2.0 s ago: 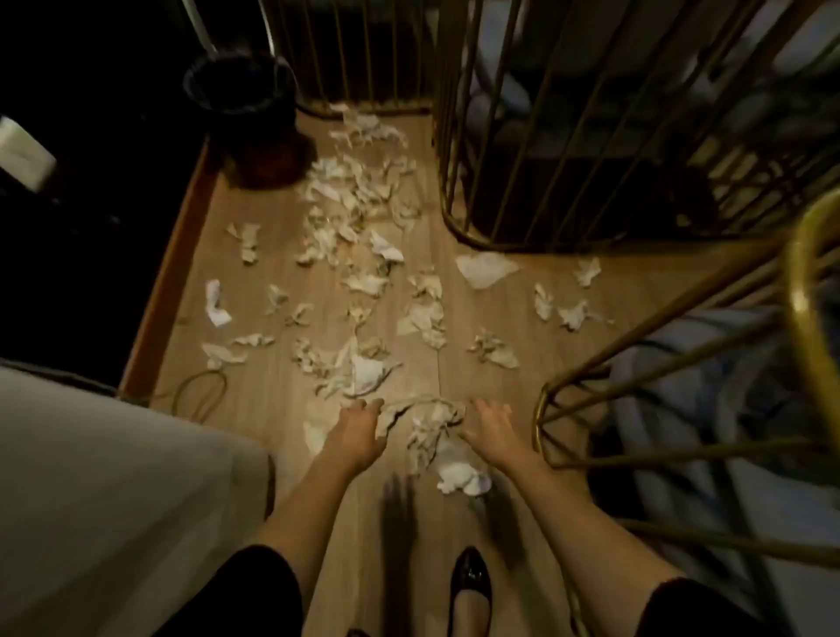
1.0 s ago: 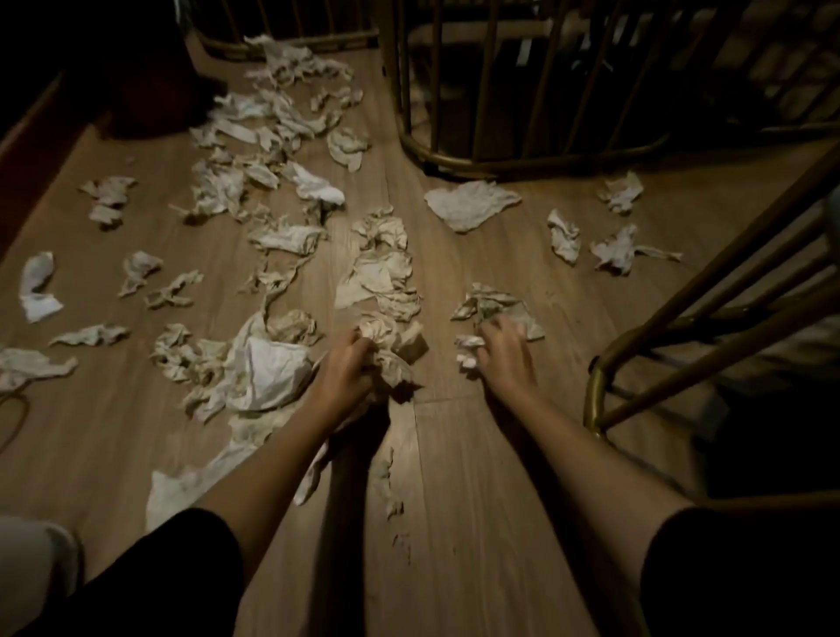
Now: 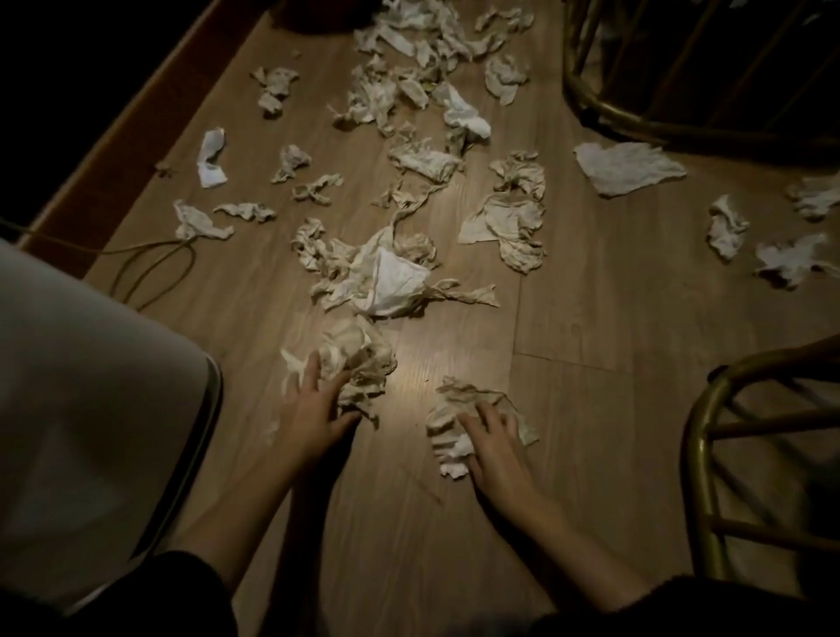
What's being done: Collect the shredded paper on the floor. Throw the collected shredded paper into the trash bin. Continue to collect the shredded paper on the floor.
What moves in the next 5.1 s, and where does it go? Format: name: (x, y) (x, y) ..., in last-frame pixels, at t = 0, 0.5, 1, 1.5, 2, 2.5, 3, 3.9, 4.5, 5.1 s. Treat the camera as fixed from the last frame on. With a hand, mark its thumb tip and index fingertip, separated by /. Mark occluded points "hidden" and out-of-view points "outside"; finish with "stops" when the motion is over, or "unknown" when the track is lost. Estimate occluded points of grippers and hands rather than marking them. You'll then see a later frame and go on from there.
large bunch of shredded paper: (348, 361) (351, 297) (364, 295) (409, 323) (414, 214) (490, 191) (486, 228) outside outside hidden
left hand: (352, 414)/(343, 373) (308, 334)/(308, 331) (380, 336)/(355, 320) (366, 354)/(366, 347) (378, 236)/(366, 217) (457, 201)/(456, 184) (466, 220)/(471, 229) outside outside (428, 11)/(433, 5)
right hand: (472, 455)/(459, 416) (400, 281)/(388, 273) (398, 289)/(390, 286) (427, 369)/(420, 325) (486, 244)/(463, 225) (526, 205)/(518, 181) (491, 239)/(491, 230) outside outside (477, 2)/(480, 4)

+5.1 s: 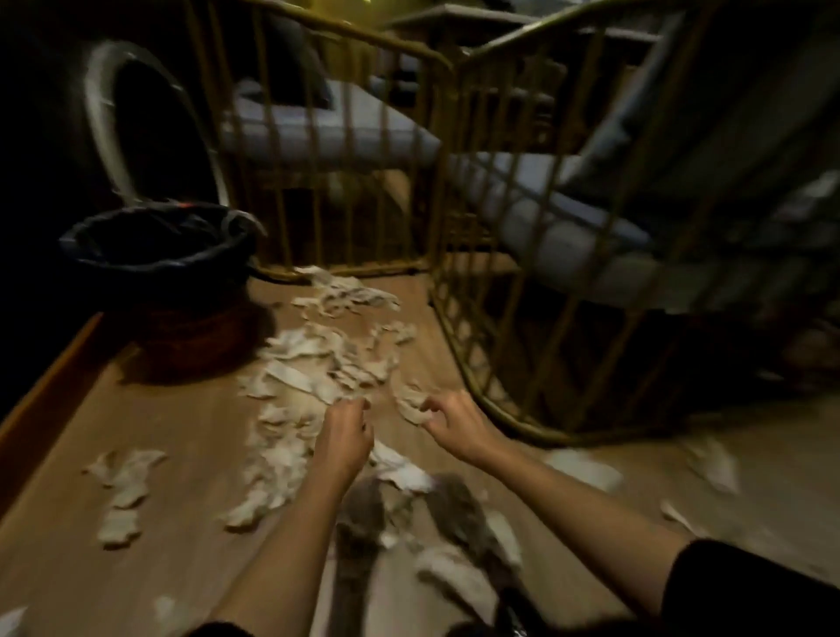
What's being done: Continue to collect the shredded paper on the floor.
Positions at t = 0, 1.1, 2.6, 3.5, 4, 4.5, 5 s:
wad of white shredded paper: (584, 469) (629, 544) (424, 458) (333, 524) (306, 616) outside outside
wad of crumpled paper scraps: hidden (715, 570) (576, 481) (467, 508) (376, 577) outside outside
left hand: (366, 421)/(367, 406) (633, 554)/(632, 558) (435, 486)/(428, 474) (341, 559)/(343, 515) outside/(330, 632) outside outside
right hand: (424, 416)/(423, 408) (740, 599)/(724, 585) (596, 487)/(585, 480) (480, 518)/(460, 500) (373, 617)/(355, 574) (361, 632)/(343, 628) outside

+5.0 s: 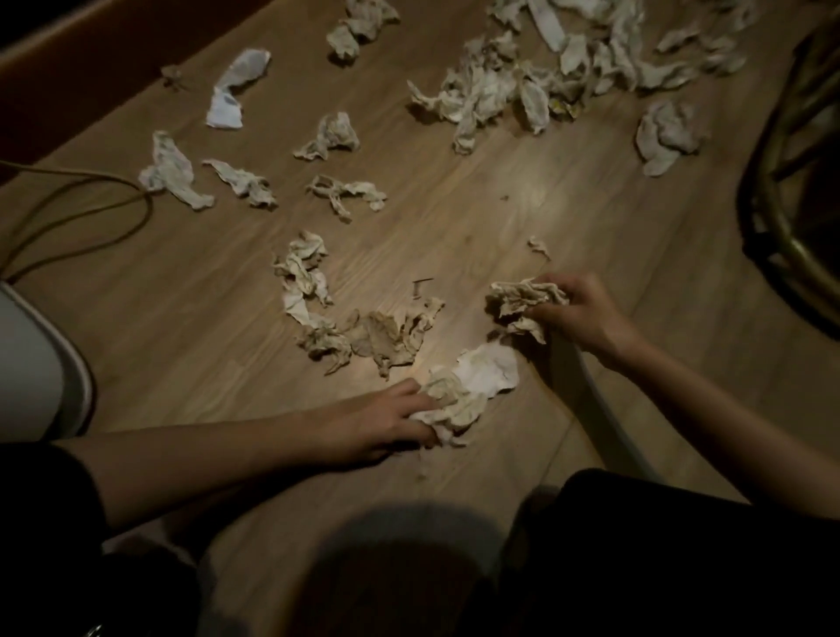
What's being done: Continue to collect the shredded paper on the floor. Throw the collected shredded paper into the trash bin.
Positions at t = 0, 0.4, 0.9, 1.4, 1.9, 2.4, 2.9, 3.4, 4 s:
wad of white shredded paper: (466, 387) (384, 255) (317, 246) (318, 249) (354, 203) (367, 174) (433, 50) outside outside
wad of crumpled paper scraps: (525, 305) (479, 297) (339, 332) (370, 411) (521, 246) (473, 247) (567, 104) outside outside
left hand: (427, 433)/(434, 431) (363, 276)/(380, 275) (309, 322)/(315, 295) (301, 300)/(309, 295) (348, 248)/(361, 234) (347, 221)/(362, 176) (415, 75)/(412, 56) outside outside
right hand: (526, 313)/(519, 297) (479, 302)/(475, 282) (357, 354)/(338, 335) (398, 432)/(383, 420) (544, 258)/(539, 233) (503, 244)/(485, 227) (587, 127)/(574, 106) outside outside

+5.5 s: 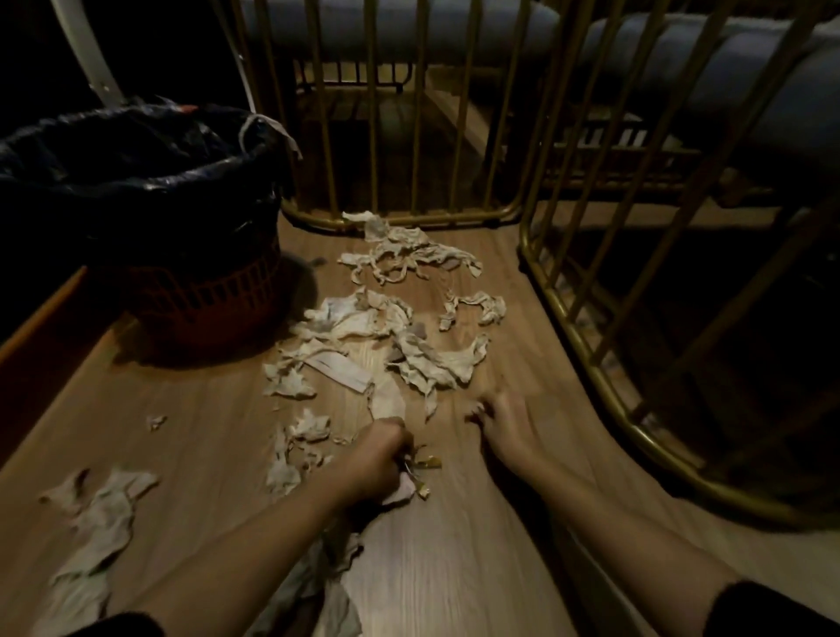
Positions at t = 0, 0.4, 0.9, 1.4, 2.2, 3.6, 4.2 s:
paper scraps with yellow wrapper: (374, 348) (357, 344) (336, 334) (325, 348) (157, 120) hidden hidden
bunch of long paper shreds: (322, 578) (322, 578) (322, 578) (322, 578) (322, 578) (322, 578) (319, 550)
left hand: (402, 459)/(413, 449) (310, 384)/(324, 342) (314, 376)/(325, 371) (313, 366)/(317, 360) (159, 104)/(133, 75) (284, 368)/(290, 365) (273, 492)/(276, 492)
right hand: (482, 413)/(479, 417) (408, 382)/(395, 361) (369, 315)/(364, 314) (367, 335)/(347, 326) (150, 109)/(169, 88) (388, 339)/(380, 344) (360, 483)/(339, 486)

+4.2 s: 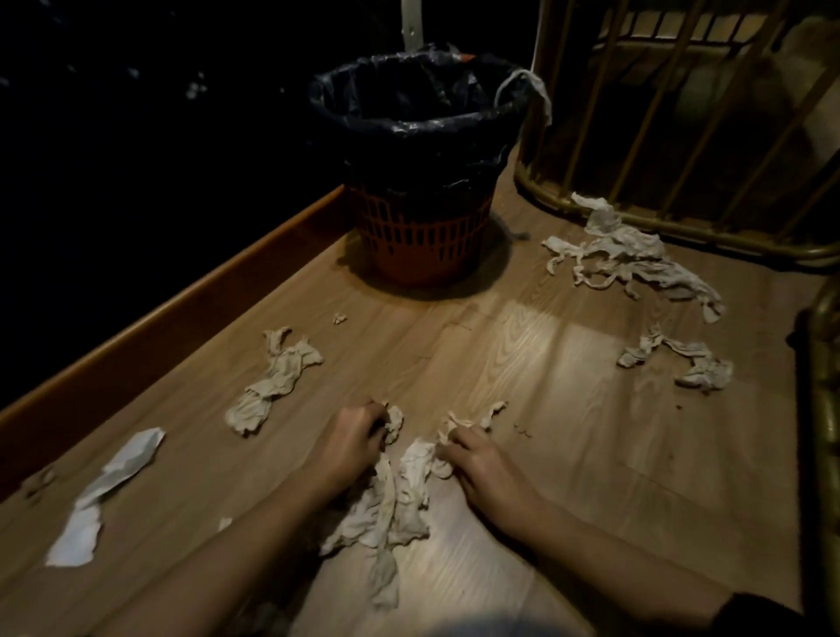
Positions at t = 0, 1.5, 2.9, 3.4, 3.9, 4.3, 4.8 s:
bunch of long paper shreds: (394, 493) (439, 172) hidden hidden hidden hidden hidden
small wad of beige paper scraps: (272, 381) (272, 381) (272, 381) (272, 381) (291, 352) (288, 352) (169, 451)
small wad of paper scraps: (679, 361) hidden (646, 346) (581, 348) (361, 327) (318, 326) (258, 414)
left hand: (383, 424)/(385, 424) (416, 141)/(414, 137) (643, 351)/(665, 325) (566, 341)/(564, 341) (280, 368)/(286, 347) (271, 357)/(279, 356) (123, 449)/(141, 442)
right hand: (451, 464)/(433, 454) (479, 118)/(469, 116) (664, 370)/(654, 354) (616, 362)/(604, 357) (369, 334)/(361, 330) (339, 325)/(333, 323) (272, 409)/(270, 411)

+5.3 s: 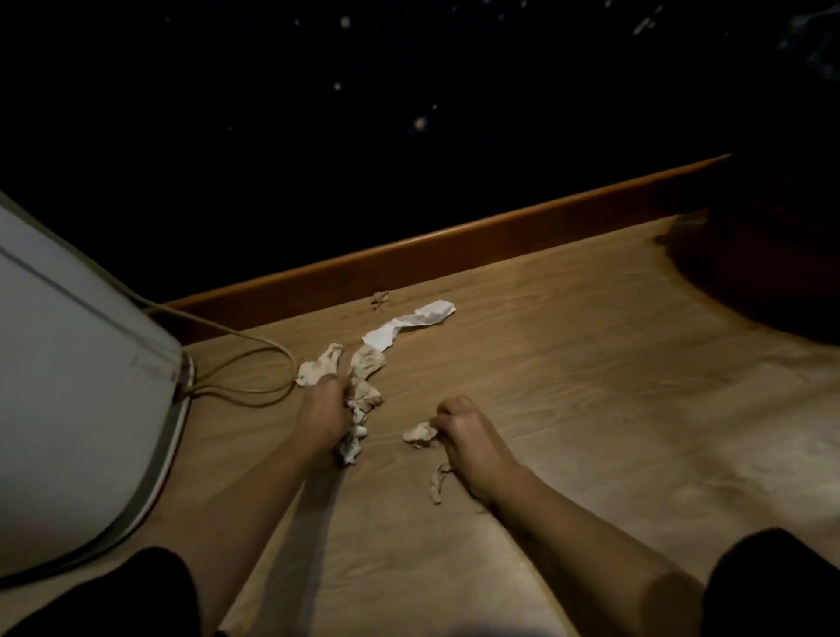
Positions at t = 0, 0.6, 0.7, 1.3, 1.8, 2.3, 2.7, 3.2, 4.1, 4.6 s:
small wad of beige paper scraps: (362, 391) (373, 402) (370, 406) (348, 314) (409, 311) (441, 283) (488, 212) outside hidden hidden
small wad of paper scraps: (421, 435) (437, 457) (424, 417) (383, 360) (470, 380) (485, 331) (526, 204) outside hidden hidden
left hand: (342, 412)/(349, 401) (367, 455)/(371, 421) (356, 446)/(364, 432) (329, 333)/(334, 320) (388, 314)/(397, 313) (417, 282)/(421, 279) (449, 201)/(444, 204) outside outside outside
right hand: (443, 434)/(436, 433) (459, 471)/(444, 455) (442, 416)/(434, 413) (397, 360)/(392, 356) (484, 383)/(474, 367) (494, 330)/(486, 324) (539, 200)/(540, 189) outside outside outside

